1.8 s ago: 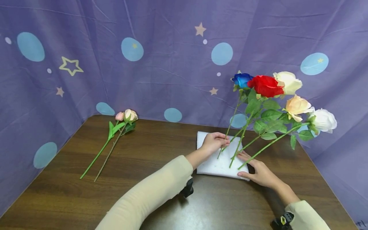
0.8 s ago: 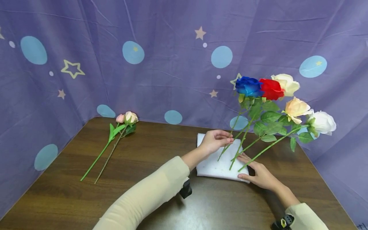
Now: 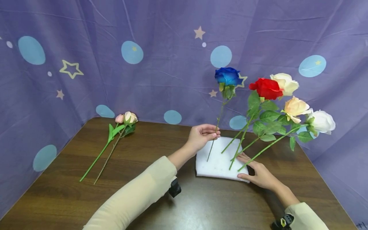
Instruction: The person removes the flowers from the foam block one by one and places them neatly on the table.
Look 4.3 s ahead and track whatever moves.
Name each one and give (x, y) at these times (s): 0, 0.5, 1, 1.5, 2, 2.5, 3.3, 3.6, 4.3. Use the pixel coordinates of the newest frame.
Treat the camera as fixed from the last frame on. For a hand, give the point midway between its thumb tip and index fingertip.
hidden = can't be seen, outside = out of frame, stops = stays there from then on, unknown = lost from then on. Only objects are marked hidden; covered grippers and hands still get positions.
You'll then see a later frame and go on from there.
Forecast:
blue rose: (228, 79) (204, 78) (186, 81) (184, 91) (180, 104) (168, 111) (143, 118) (140, 119) (140, 121)
left hand: (214, 132) (195, 131) (182, 133) (177, 138) (167, 146) (151, 150) (128, 155) (119, 156) (118, 152)

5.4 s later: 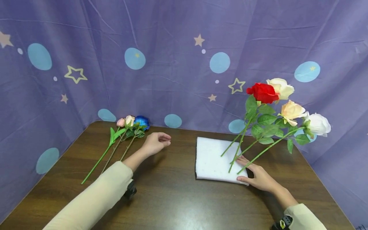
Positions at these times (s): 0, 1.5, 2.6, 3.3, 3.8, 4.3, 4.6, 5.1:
red rose: (263, 94) (264, 94) (275, 103) (246, 86) (226, 84) (196, 78) (188, 94) (180, 101)
left hand: (166, 141) (233, 156) (238, 151) (219, 140) (203, 138) (189, 135) (183, 141) (173, 146)

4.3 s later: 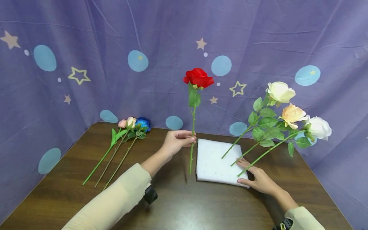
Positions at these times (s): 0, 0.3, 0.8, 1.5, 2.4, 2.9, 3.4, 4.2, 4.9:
red rose: (198, 80) (190, 96) (182, 102) (163, 116) (159, 126) stops
cream rose: (281, 93) (281, 93) (281, 93) (281, 93) (281, 93) (281, 93) (281, 93) (281, 93) (240, 92)
left hand: (190, 137) (185, 143) (174, 148) (150, 156) (137, 155) (156, 144) (192, 138) (226, 146) (222, 148)

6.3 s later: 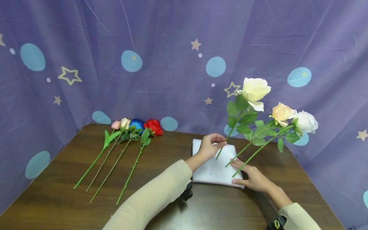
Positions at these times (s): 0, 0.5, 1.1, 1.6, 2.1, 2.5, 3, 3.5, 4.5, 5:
cream rose: (255, 91) (274, 82) (236, 80) (223, 99) (205, 102) (198, 105) (183, 119) (168, 127) (168, 130) (168, 130)
left hand: (222, 141) (225, 139) (214, 144) (208, 153) (196, 155) (183, 156) (164, 165) (149, 171) (166, 154) (194, 144)

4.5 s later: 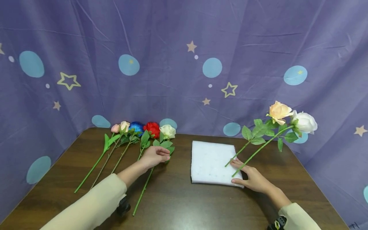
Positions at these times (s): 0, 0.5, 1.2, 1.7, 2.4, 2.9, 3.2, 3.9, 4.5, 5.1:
large peach rose: (279, 112) (279, 112) (279, 112) (280, 113) (284, 121) (270, 117) (260, 106) (225, 91) (209, 91) (195, 98)
left hand: (165, 156) (193, 146) (223, 145) (232, 157) (231, 161) (231, 154) (230, 150) (216, 142) (204, 142) (191, 147)

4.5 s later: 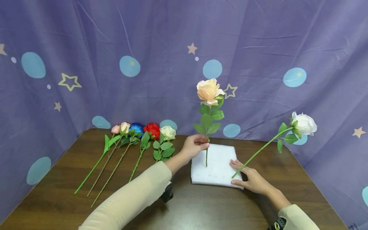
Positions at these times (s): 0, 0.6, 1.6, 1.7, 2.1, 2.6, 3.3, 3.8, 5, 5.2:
large peach rose: (209, 92) (196, 99) (183, 133) stops
white rose: (304, 125) (304, 125) (304, 125) (304, 125) (304, 125) (304, 125) (304, 125) (304, 125) (290, 144) (234, 112)
left hand: (204, 143) (191, 147) (171, 170) (169, 172) (169, 168) (179, 160) (211, 153) (241, 153) (236, 176) (229, 167)

